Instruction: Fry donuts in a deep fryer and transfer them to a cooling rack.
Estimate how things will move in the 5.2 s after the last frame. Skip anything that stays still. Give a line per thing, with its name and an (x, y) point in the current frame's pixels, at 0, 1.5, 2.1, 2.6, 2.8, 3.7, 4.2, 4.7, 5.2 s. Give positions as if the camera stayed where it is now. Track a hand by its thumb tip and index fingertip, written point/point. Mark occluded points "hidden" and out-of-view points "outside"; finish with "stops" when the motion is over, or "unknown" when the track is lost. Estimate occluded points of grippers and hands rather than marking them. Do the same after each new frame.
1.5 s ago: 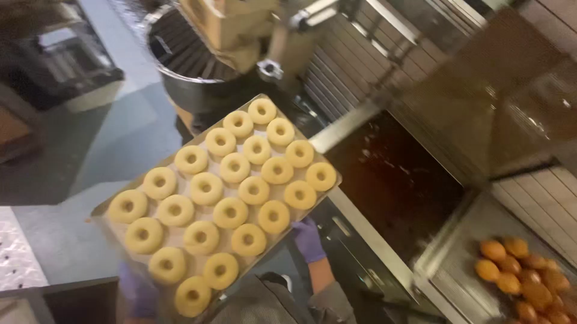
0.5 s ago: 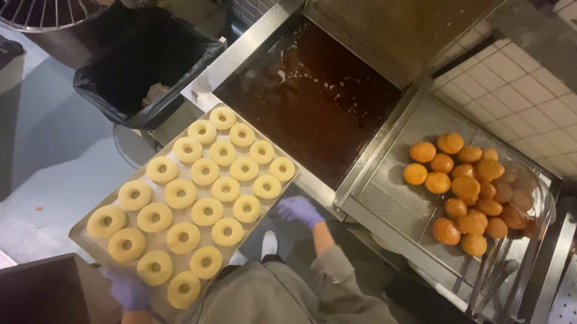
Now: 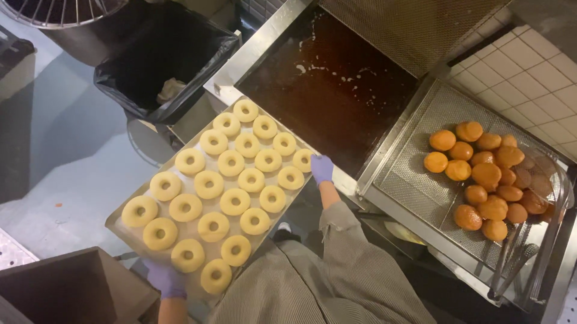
raw ring donut: (305, 160) (278, 106) stops
raw ring donut: (290, 177) (294, 151) (323, 118) (291, 56) stops
raw ring donut: (285, 143) (283, 134) (281, 135) (278, 134) (276, 133) (254, 150) (312, 116) (361, 64) (361, 64)
raw ring donut: (268, 160) (266, 154) (267, 155) (264, 154) (265, 153) (256, 158) (315, 122) (303, 120) (303, 120)
raw ring donut: (265, 127) (265, 115) (262, 116) (256, 115) (256, 116) (252, 116) (248, 114) (247, 110) (220, 110)
raw ring donut: (247, 145) (245, 138) (245, 139) (243, 138) stops
raw ring donut: (245, 111) (243, 105) (243, 105) (241, 104) (242, 104) (240, 104) stops
raw ring donut: (226, 125) (223, 120) (224, 120) (223, 119) (224, 119) (222, 119) (216, 118) (220, 120) (221, 117)
right hand: (312, 155)/(315, 159) (288, 169)/(292, 159) (326, 133)/(325, 123) (287, 141)/(287, 135) (290, 133)/(288, 131) (264, 160)/(268, 146) (312, 110)/(322, 95) (262, 116)/(260, 116) (245, 130)/(251, 118)

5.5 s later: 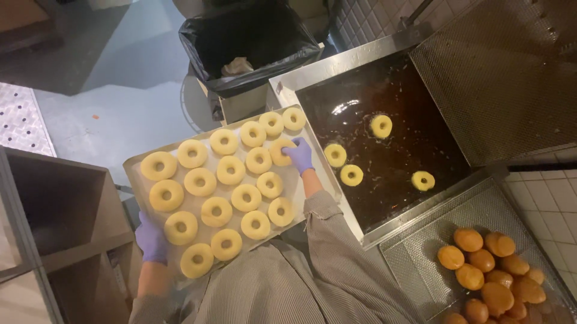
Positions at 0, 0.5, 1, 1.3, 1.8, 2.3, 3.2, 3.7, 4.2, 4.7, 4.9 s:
raw ring donut: (284, 150) (305, 149) (343, 121) (368, 104) (368, 104) (368, 104) (368, 104) hidden hidden hidden hidden
raw ring donut: (280, 155) (299, 155) (329, 141) (348, 133) (348, 133) (348, 133) hidden hidden hidden hidden hidden
raw ring donut: (293, 119) (293, 117) (292, 117) (294, 114) (289, 97) (277, 121) (356, 122) hidden hidden hidden hidden
raw ring donut: (270, 124) (271, 122) (269, 122) (271, 119) (273, 121) (274, 126) (334, 141) hidden hidden hidden hidden
raw ring donut: (252, 134) (253, 132) (252, 131) (253, 127) (253, 127) (253, 128) (240, 121) (247, 145) (334, 128) (343, 128) (343, 128)
raw ring donut: (259, 160) (258, 158) (258, 158) (260, 156) (261, 156) (261, 156) (260, 155) (261, 161) (339, 142) (323, 130) (323, 130)
raw ring donut: (197, 260) (196, 259) (198, 259) (202, 258) (204, 259) (204, 259) (207, 259) (210, 258) (201, 256) (204, 261) (203, 261)
left hand: (141, 210)/(158, 218) (141, 210)/(156, 216) (144, 211)/(158, 218) (154, 212)/(158, 216) (148, 212)/(162, 222) (147, 212)/(164, 221) (149, 212)/(164, 221) (157, 212)/(161, 216) (143, 208)/(163, 219) (144, 212)/(162, 217) (144, 213)/(162, 221)
right hand: (283, 148)/(291, 140) (305, 149)/(312, 136) (325, 117)/(334, 108) (305, 114)/(300, 116) (289, 101)/(299, 89) (278, 120)/(285, 112) (257, 131)/(264, 123) (264, 158)/(269, 146) (340, 138)/(357, 122) (275, 181)/(283, 175) (278, 181)/(282, 174)

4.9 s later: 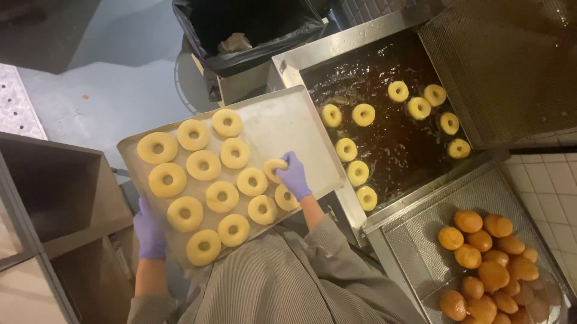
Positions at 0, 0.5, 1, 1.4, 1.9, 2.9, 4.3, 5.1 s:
metal baking tray: (233, 171) (229, 173) (233, 173) (237, 171) (237, 171) (238, 173) (244, 176) (248, 169)
raw ring donut: (276, 170) (291, 199) (340, 151) (378, 115) hidden hidden hidden hidden
raw ring donut: (287, 197) (289, 205) (324, 162) (351, 129) (351, 129) hidden hidden hidden
raw ring donut: (227, 122) (227, 122) (225, 121) (226, 121) (232, 150) (362, 113) hidden hidden
raw ring donut: (234, 153) (234, 154) (232, 151) (234, 151) (234, 156) (350, 126) hidden hidden
raw ring donut: (193, 135) (196, 133) (186, 132) (179, 132) (179, 131) (196, 133) (191, 133) (150, 150)
raw ring donut: (203, 166) (202, 165) (202, 163) (206, 163) (205, 163) (210, 163) (213, 165) (215, 163)
raw ring donut: (234, 229) (230, 231) (231, 229) (236, 227) (234, 227) (240, 229) (243, 229) (246, 226)
raw ring donut: (157, 148) (156, 147) (156, 145) (160, 146) (160, 146) (165, 145) (168, 146) (170, 144)
raw ring donut: (167, 180) (166, 179) (166, 177) (170, 177) (170, 177) (174, 178) (179, 178) (183, 176)
raw ring donut: (185, 213) (182, 214) (183, 211) (188, 210) (188, 211) (192, 212) (197, 213) (203, 209)
raw ring donut: (203, 247) (199, 248) (201, 245) (207, 244) (206, 244) (211, 245) (215, 247) (221, 243)
left hand: (142, 198)/(160, 206) (139, 196)/(158, 204) (140, 194)/(158, 203) (144, 193)/(160, 205) (145, 196)/(159, 203) (148, 196)/(166, 205) (154, 198)/(168, 210) (159, 198)/(175, 202)
right hand: (280, 168)/(285, 160) (295, 200)/(303, 188) (334, 116)/(350, 99) (227, 119)/(237, 110) (239, 150)/(240, 136) (260, 173)/(264, 164) (334, 121)/(343, 103) (215, 138)/(212, 115)

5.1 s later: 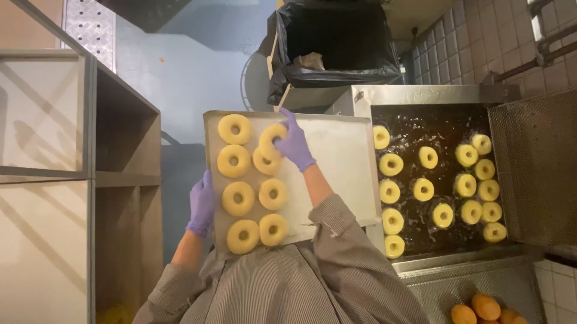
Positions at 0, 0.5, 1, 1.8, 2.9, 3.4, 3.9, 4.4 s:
metal baking tray: (291, 178) (283, 184) (293, 183) (298, 181) (291, 181) (280, 182) (298, 173) (299, 171)
raw ring donut: (273, 140) (358, 163) (430, 173) (430, 173) (430, 173) (430, 173) hidden hidden
raw ring donut: (266, 161) (341, 169) (390, 170) hidden hidden hidden hidden hidden
raw ring donut: (273, 193) (277, 198) (283, 197) (293, 244) (286, 239) (375, 194) (411, 162) (411, 162)
raw ring donut: (272, 229) (274, 234) (280, 232) (279, 240) (278, 245) (367, 198) (399, 169) (399, 169)
raw ring donut: (234, 130) (234, 133) (239, 132) (246, 130) (238, 136) (235, 133) (243, 123) (241, 121)
raw ring donut: (234, 161) (227, 165) (232, 164) (237, 161) (232, 167) (225, 164) (240, 154) (248, 153)
left hand: (207, 172)/(216, 182) (205, 175)/(213, 186) (210, 174)/(216, 184) (213, 173)/(218, 184) (208, 179)/(213, 190) (203, 176)/(209, 185) (214, 166)/(219, 172) (219, 165)/(223, 173)
right hand: (274, 139)/(280, 118) (345, 166)/(361, 151) (348, 165)/(343, 159) (282, 246)/(282, 226) (278, 244)/(281, 223) (359, 197)/(375, 181) (327, 138)/(336, 127) (245, 119)/(253, 112)

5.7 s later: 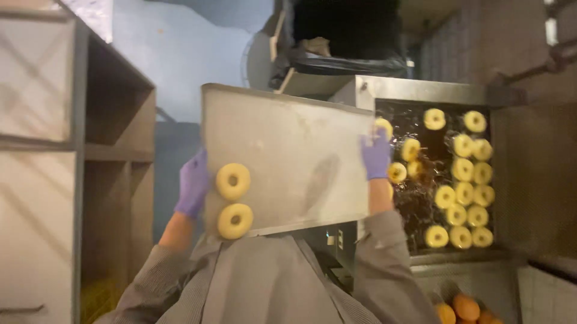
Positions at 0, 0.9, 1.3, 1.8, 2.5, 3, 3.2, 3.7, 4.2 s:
metal baking tray: (288, 162) (291, 171) (292, 178) (284, 202) outside outside outside outside outside
raw ring donut: (233, 181) (237, 234) (321, 200) (430, 195) hidden hidden hidden hidden hidden
raw ring donut: (235, 221) (226, 233) (314, 204) (408, 197) hidden hidden hidden hidden hidden
left hand: (202, 152)/(206, 164) (205, 156)/(208, 165) (194, 155)/(196, 170) (183, 178)/(184, 187) (159, 253)/(156, 259) outside outside outside outside
right hand: (361, 139)/(374, 130) (242, 231)/(236, 210) (320, 209)/(332, 184) (415, 196)/(440, 190) outside outside outside outside outside

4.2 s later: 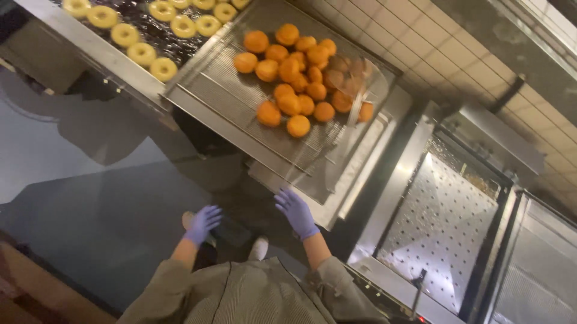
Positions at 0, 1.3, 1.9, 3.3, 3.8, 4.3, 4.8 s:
metal tongs: (311, 164) (226, 11) (233, 25) (201, 46) (198, 27) (213, 9) (202, 3)
left hand: (209, 207)/(218, 205) outside outside outside outside outside outside
right hand: (293, 196)/(284, 189) (211, 40)/(231, 45) (230, 39)/(240, 45) (192, 59)/(208, 65) (191, 40)/(208, 44) (203, 22)/(218, 31) (195, 17)/(207, 28)

